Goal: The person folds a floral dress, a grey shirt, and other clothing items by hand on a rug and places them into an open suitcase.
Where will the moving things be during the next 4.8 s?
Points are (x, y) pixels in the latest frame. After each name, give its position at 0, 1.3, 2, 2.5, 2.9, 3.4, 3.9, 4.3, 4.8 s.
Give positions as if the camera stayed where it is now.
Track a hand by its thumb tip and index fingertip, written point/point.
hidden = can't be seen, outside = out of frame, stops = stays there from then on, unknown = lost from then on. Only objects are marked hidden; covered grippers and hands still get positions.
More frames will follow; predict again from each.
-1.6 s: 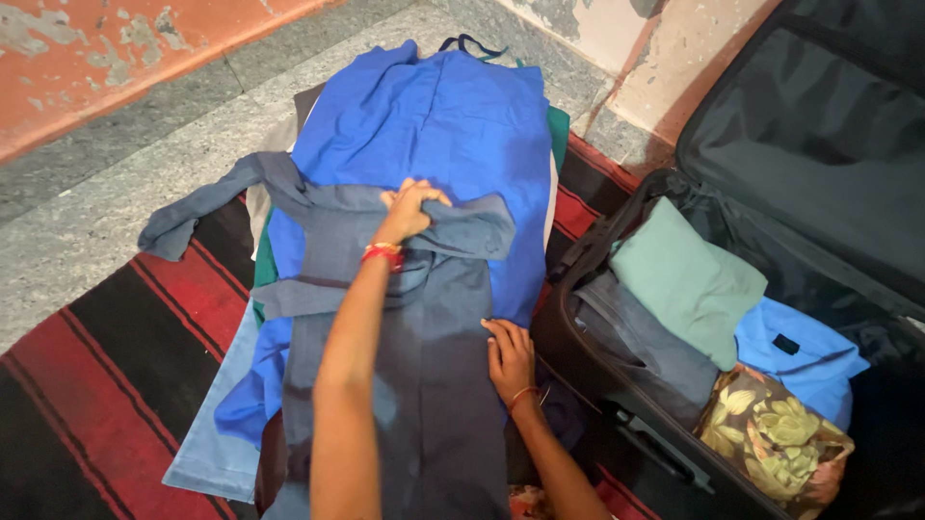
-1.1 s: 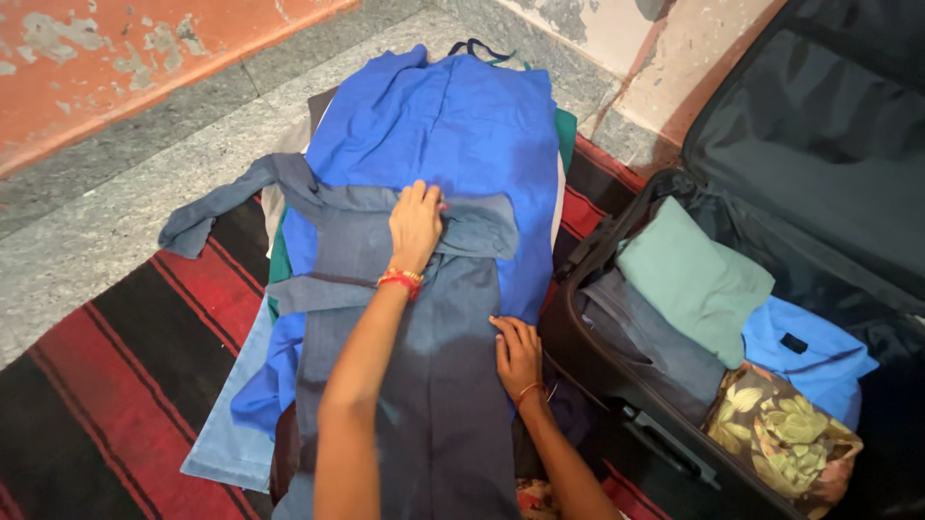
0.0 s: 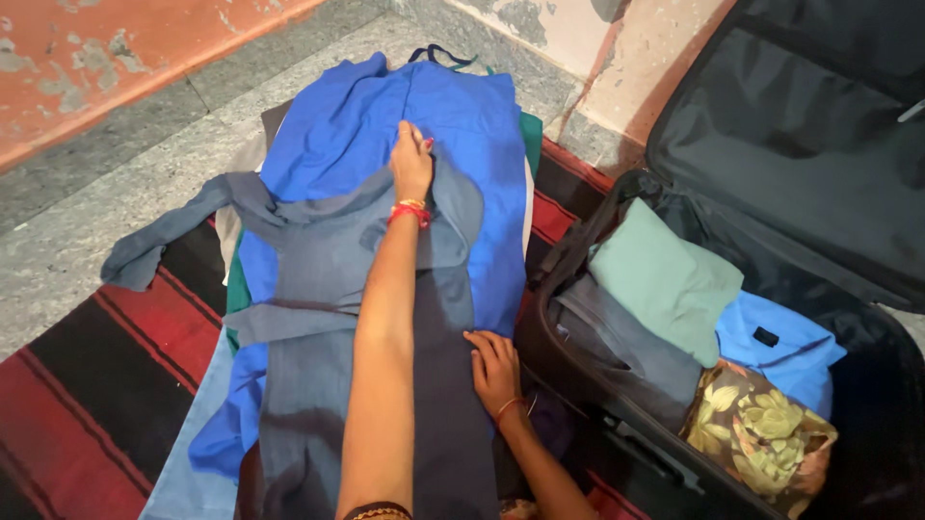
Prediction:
grey long-sleeved shirt: (376, 354) (379, 351) (380, 349) (387, 358) (384, 369) (387, 376) (391, 385) (390, 390) (392, 380)
left hand: (423, 139)/(415, 133) (436, 132)/(427, 111) (411, 159)/(420, 146) (402, 274)/(392, 229) (363, 285)/(362, 263) (285, 303)/(248, 300) (199, 339)/(177, 317) (388, 410)/(407, 395) (445, 396)/(438, 341)

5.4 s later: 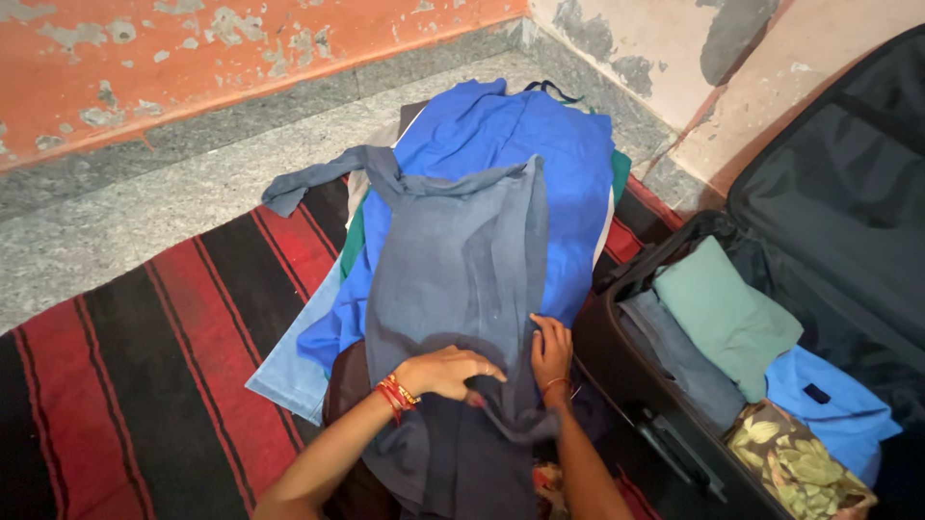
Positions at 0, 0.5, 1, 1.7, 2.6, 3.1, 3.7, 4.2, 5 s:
grey long-sleeved shirt: (455, 332) (457, 326) (456, 324) (450, 326) (454, 319) (449, 316) (445, 309) stops
left hand: (482, 403)/(503, 380) (480, 250)/(468, 231) (462, 231)/(459, 217) (548, 226)/(553, 192) (505, 235)/(516, 204) (556, 206)/(560, 178) (540, 195)/(537, 162) (545, 177)/(534, 156) (545, 156)/(545, 133)

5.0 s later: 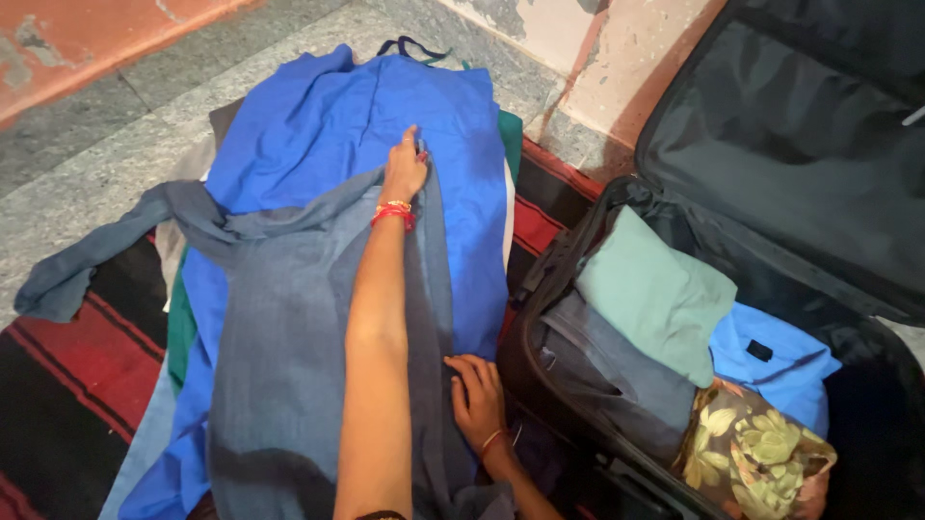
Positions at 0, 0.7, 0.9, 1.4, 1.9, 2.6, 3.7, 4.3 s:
grey long-sleeved shirt: (332, 368) (342, 372) (341, 373) (339, 370) (337, 366) (338, 365) (362, 416) (358, 429)
left hand: (419, 155)/(412, 128) (446, 229)/(452, 200) (448, 219)/(436, 187) (435, 196)/(421, 180) (442, 196)/(449, 175) (426, 201)/(413, 179) outside/(445, 458) (399, 486)/(429, 471)
right hand: (458, 378)/(450, 359) (456, 376)/(449, 359) (456, 375)/(449, 358) (456, 375)/(449, 358) (454, 373)/(447, 355) (455, 372)/(448, 354) (467, 478)/(463, 454) (485, 518)/(476, 488)

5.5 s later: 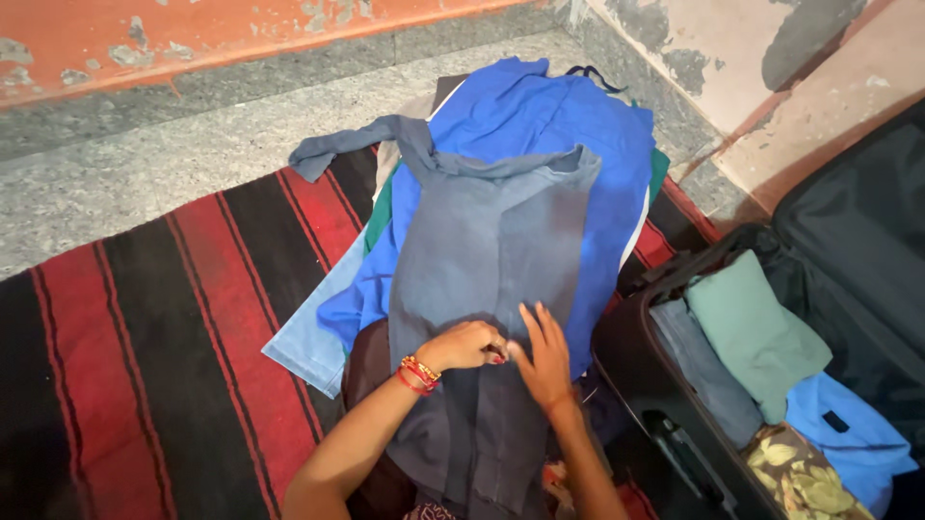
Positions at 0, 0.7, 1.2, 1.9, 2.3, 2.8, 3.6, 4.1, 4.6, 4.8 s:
grey long-sleeved shirt: (483, 321) (482, 305) (482, 286) (480, 285) (484, 280) (485, 287) (490, 299) (509, 320) stops
left hand: (498, 363)/(504, 358) (480, 209)/(478, 190) (489, 135)/(475, 120) (516, 170)/(520, 140) (461, 149)/(454, 127) (429, 208)/(408, 203) (431, 308)/(409, 282) (493, 340)/(498, 306) (511, 382)/(513, 339) (511, 377)/(508, 339)
right hand: (511, 344)/(526, 307) (514, 291)/(519, 266) (524, 288)/(522, 268) (526, 288)/(524, 268) (526, 288)/(524, 268) (529, 290)/(526, 270) (516, 314)/(526, 284) (515, 413)/(525, 378) (494, 433)/(510, 400) (479, 441)/(492, 404)

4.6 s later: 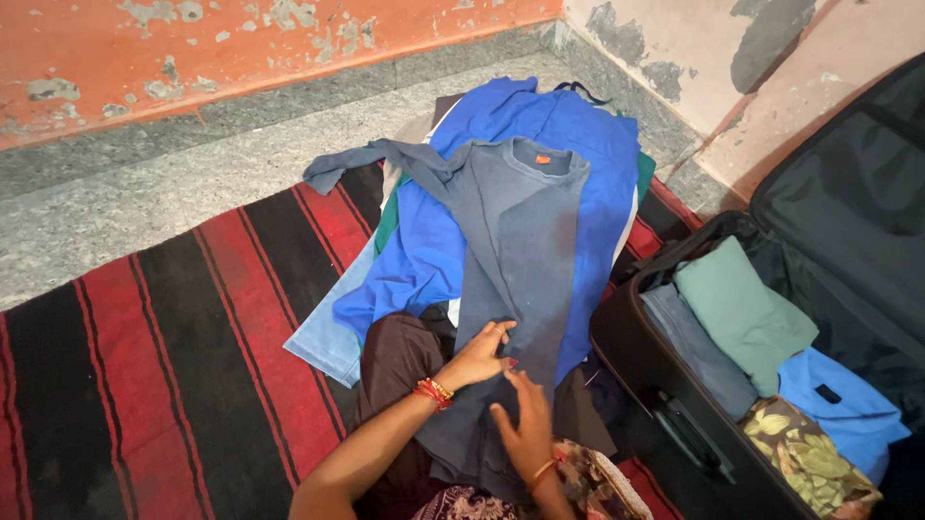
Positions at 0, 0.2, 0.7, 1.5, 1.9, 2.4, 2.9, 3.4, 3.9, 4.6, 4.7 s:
left hand: (512, 363)/(514, 324) (512, 359)/(509, 324) (507, 367)/(508, 361) (505, 357)/(505, 343) (484, 308)/(481, 291) (495, 354)/(496, 341) (483, 313)/(479, 298) (457, 190)/(436, 174) (449, 157)/(412, 142) (481, 158)/(478, 154) (497, 161)/(493, 158)
right hand: (496, 405)/(511, 375) (482, 410)/(495, 378) (482, 412)/(492, 414) (495, 421)/(497, 407) (493, 423)/(507, 442) (504, 427)/(499, 429) (497, 348)/(503, 321) (506, 338)/(510, 321) stops

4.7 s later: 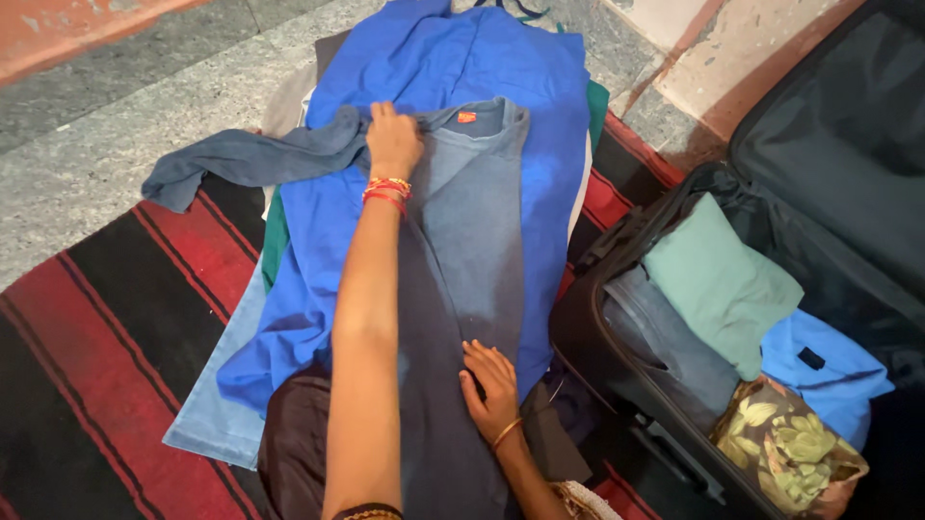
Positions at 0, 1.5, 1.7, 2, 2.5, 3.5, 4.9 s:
grey long-sleeved shirt: (455, 300) (445, 289) (448, 286) (445, 283) (459, 290) (454, 306) (462, 287)
left hand: (409, 134)/(404, 131) (348, 125)/(316, 114) (326, 121)/(312, 115) (332, 92)/(333, 85) (467, 132)/(457, 113) (432, 277)/(430, 234) (411, 221)/(411, 207)
right hand: (464, 371)/(465, 356) (448, 317)/(462, 281) (436, 279)/(440, 244) (439, 277)/(442, 246) (444, 278)/(447, 252) (455, 311)/(461, 306) (444, 213)/(438, 198)

